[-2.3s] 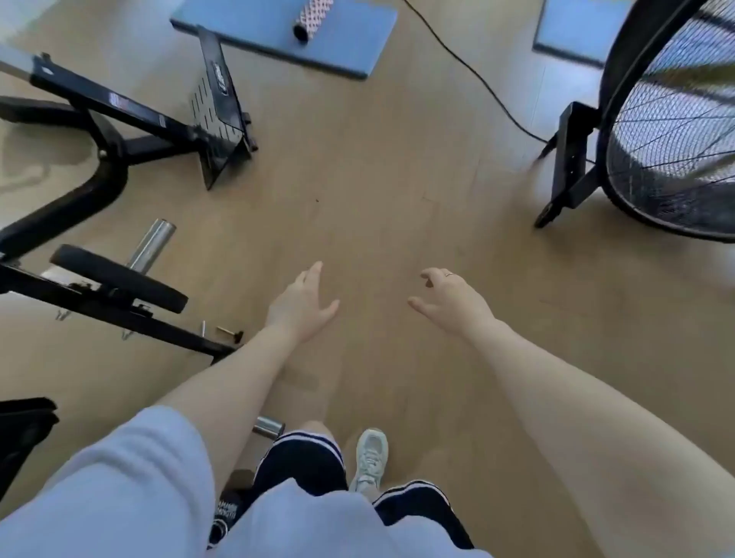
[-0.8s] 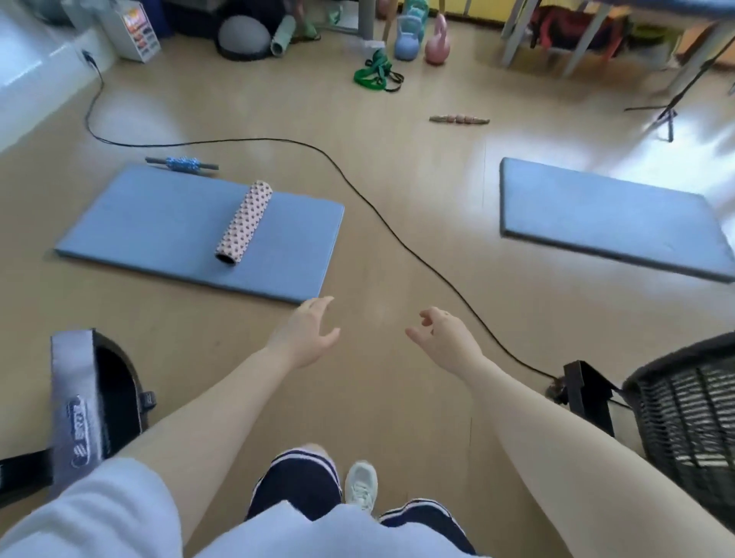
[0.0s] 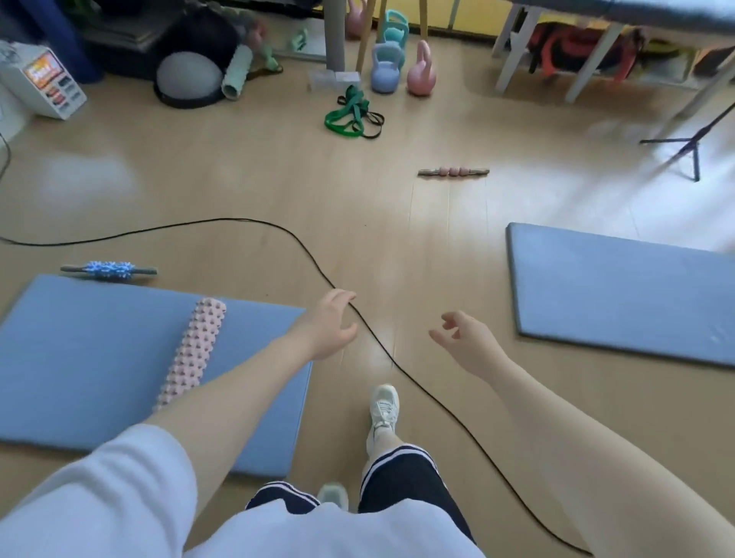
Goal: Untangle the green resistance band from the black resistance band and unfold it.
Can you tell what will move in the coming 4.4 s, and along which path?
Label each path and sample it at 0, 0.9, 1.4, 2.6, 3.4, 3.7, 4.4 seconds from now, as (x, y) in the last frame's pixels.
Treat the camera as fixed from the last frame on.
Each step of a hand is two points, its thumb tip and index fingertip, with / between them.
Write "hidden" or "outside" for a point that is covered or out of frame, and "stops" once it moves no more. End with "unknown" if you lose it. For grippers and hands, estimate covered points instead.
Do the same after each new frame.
green resistance band: (348, 113) (348, 113) (348, 113) (348, 113) (347, 111) (343, 95) (337, 84)
left hand: (355, 320)/(353, 290) (325, 81)/(316, 76) (342, 6)/(338, 3) (315, 4)/(317, 8) (347, 96)/(350, 100) (348, 83)/(348, 86) (316, 79)/(320, 76)
right hand: (431, 329)/(441, 316) (374, 79)/(380, 85) (375, 13)/(380, 22) (333, 15)/(337, 24) (350, 106)/(351, 108) (345, 88)/(346, 87) (327, 79)/(327, 80)

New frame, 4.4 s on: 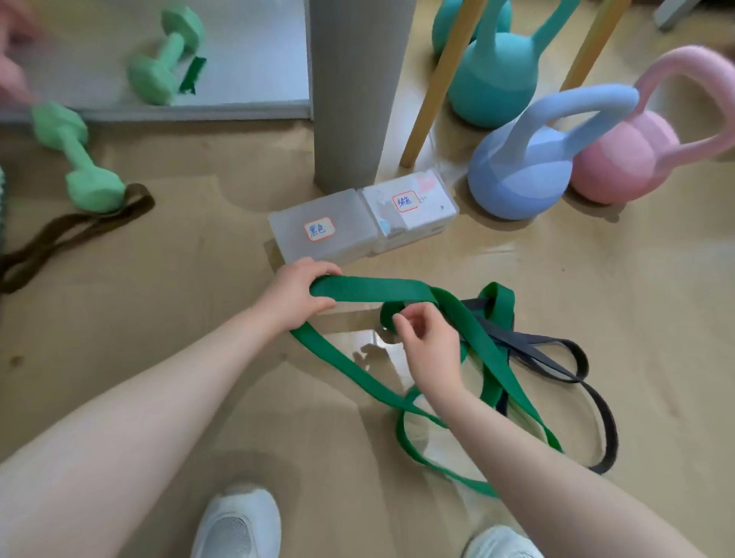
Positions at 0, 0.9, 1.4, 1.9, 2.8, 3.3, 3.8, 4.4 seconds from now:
green resistance band: (442, 316) (410, 386) (403, 359) (402, 382) (421, 367) (431, 381) (432, 376) (430, 375)
black resistance band: (531, 349) (531, 349) (531, 349) (505, 343) (497, 326) (501, 366) (520, 346) (504, 364)
left hand: (333, 300)/(341, 273) (378, 328)/(380, 279) (385, 314)/(387, 318) (360, 319)/(368, 293) (356, 259)/(354, 255) (357, 330)/(367, 309) (447, 299)/(467, 283) (453, 298)/(453, 297)
right hand: (396, 313)/(397, 315) (396, 335)/(406, 320) (384, 381)/(398, 354) (420, 315)/(414, 287) (592, 221)/(576, 218) (563, 400)/(550, 398) (459, 319)/(467, 296) (521, 341)/(520, 340)

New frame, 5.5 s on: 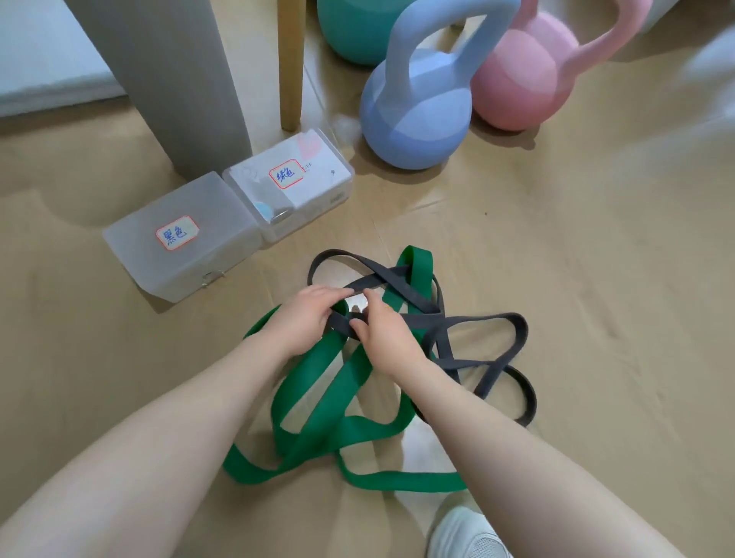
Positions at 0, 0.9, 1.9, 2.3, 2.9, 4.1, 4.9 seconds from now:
green resistance band: (333, 397) (361, 326) (352, 338) (372, 335) (346, 362) (365, 381) (414, 374)
black resistance band: (442, 328) (459, 335) (467, 310) (463, 354) (470, 352) (482, 345) (572, 297)
left hand: (324, 303)/(352, 282) (193, 290)/(197, 302) (338, 273)/(330, 273) (265, 286)/(269, 290) (239, 273)/(246, 273) (421, 350)/(427, 317) (485, 320)/(490, 304)
right hand: (355, 318)/(360, 298) (513, 316)/(532, 336) (381, 315)/(377, 311) (501, 364)/(485, 353) (359, 340)/(368, 331) (485, 335)/(523, 290) (604, 284)/(607, 258)

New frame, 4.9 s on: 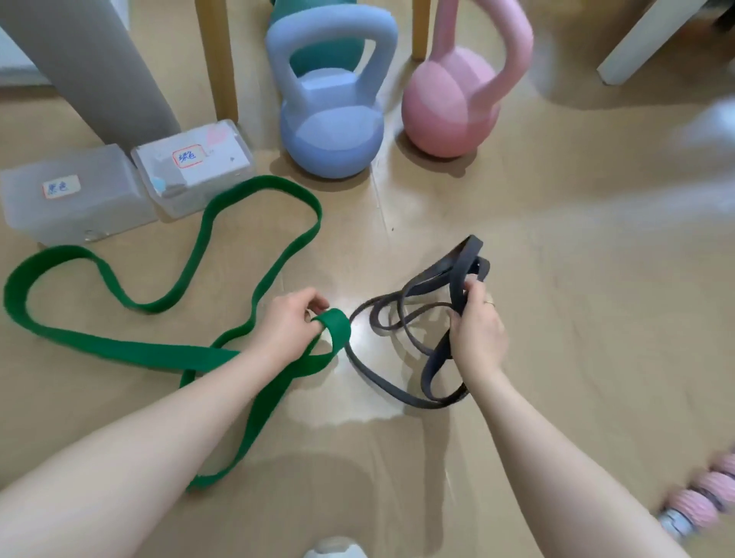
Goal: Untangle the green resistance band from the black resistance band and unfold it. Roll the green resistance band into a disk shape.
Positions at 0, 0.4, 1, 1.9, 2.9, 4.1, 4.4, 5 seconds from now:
green resistance band: (218, 351) (215, 358) (164, 397) (140, 380) hidden hidden hidden outside
black resistance band: (431, 316) (437, 337) stops
left hand: (315, 317)/(327, 304) (286, 357)/(298, 333) (158, 442)/(200, 426) (145, 376)/(153, 329) unknown
right hand: (458, 307)/(466, 282) (336, 368)/(344, 332) (276, 486)/(281, 476) (221, 337)/(223, 298) unknown

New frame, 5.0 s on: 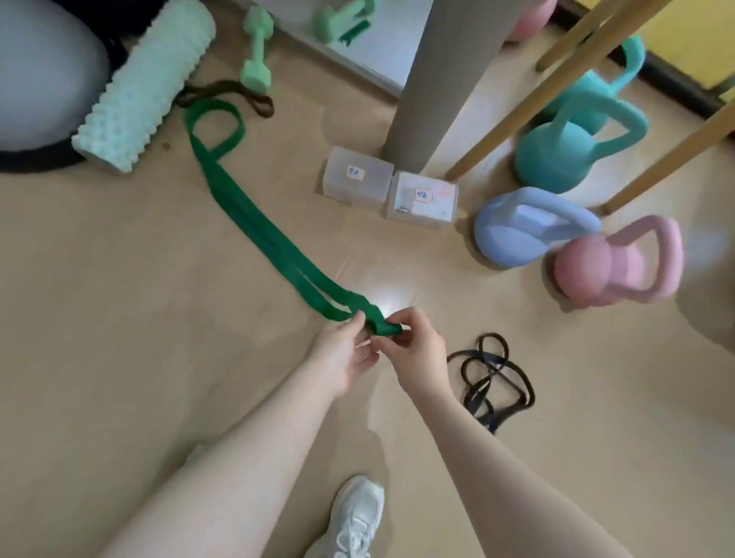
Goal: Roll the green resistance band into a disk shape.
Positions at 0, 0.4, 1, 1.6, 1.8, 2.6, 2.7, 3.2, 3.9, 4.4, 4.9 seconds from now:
green resistance band: (281, 253) (294, 273) (293, 291) (284, 299) (281, 296) (285, 292) (285, 293) (289, 307) (288, 305) stops
left hand: (365, 313)/(379, 317) (367, 315)/(368, 308) (355, 320)/(365, 313) (353, 346)/(360, 334) (348, 335)/(351, 337) (344, 337)/(347, 333) (347, 338)/(348, 333) (348, 359)/(351, 346) (338, 343)/(339, 334) (334, 339)/(331, 330) (342, 348)/(342, 351)
right hand: (376, 341)/(387, 326) (371, 319)/(374, 322) (371, 325)/(374, 321) (364, 346)/(363, 339) (360, 339)/(354, 340) (350, 343)/(351, 331) (353, 342)/(352, 331) (341, 345)/(338, 343) (340, 344)/(345, 326) (325, 338)/(336, 336) (331, 358)/(338, 344)

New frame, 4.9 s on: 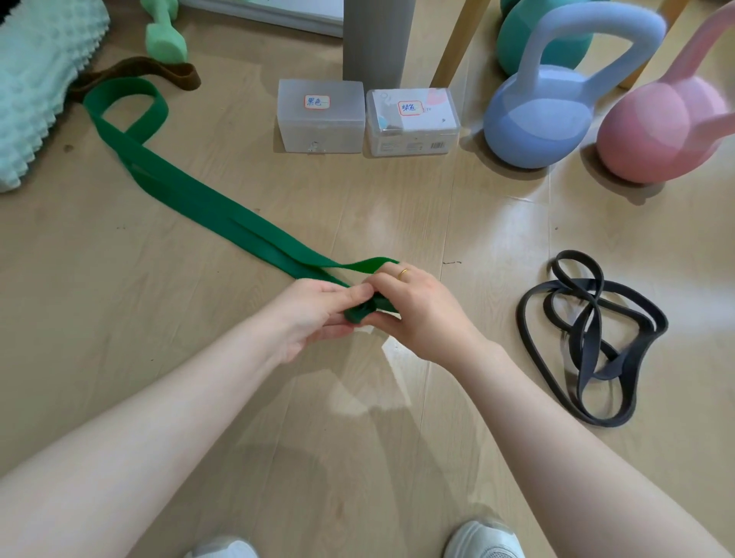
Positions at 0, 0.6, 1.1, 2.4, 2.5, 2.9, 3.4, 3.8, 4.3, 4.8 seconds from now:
green resistance band: (258, 236) (258, 235) (255, 237) (233, 235) (230, 233) (222, 239) (224, 243) (229, 252) (236, 232) (382, 205)
left hand: (374, 290)/(375, 303) (360, 278)/(353, 265) (345, 268)/(350, 274) (316, 295)/(318, 277) (315, 292)/(314, 270) (295, 300)/(298, 274) (299, 298)/(307, 287) (321, 339)/(322, 325) (276, 270)/(285, 251) (370, 235)/(375, 227)
right hand: (361, 315)/(365, 291) (356, 305)/(382, 286) (333, 297)/(363, 285) (345, 294)/(337, 279) (333, 306)/(326, 271) (302, 318)/(297, 284) (306, 311)/(303, 288) (306, 356)/(310, 295) (365, 281)/(352, 270) (456, 289)/(447, 263)

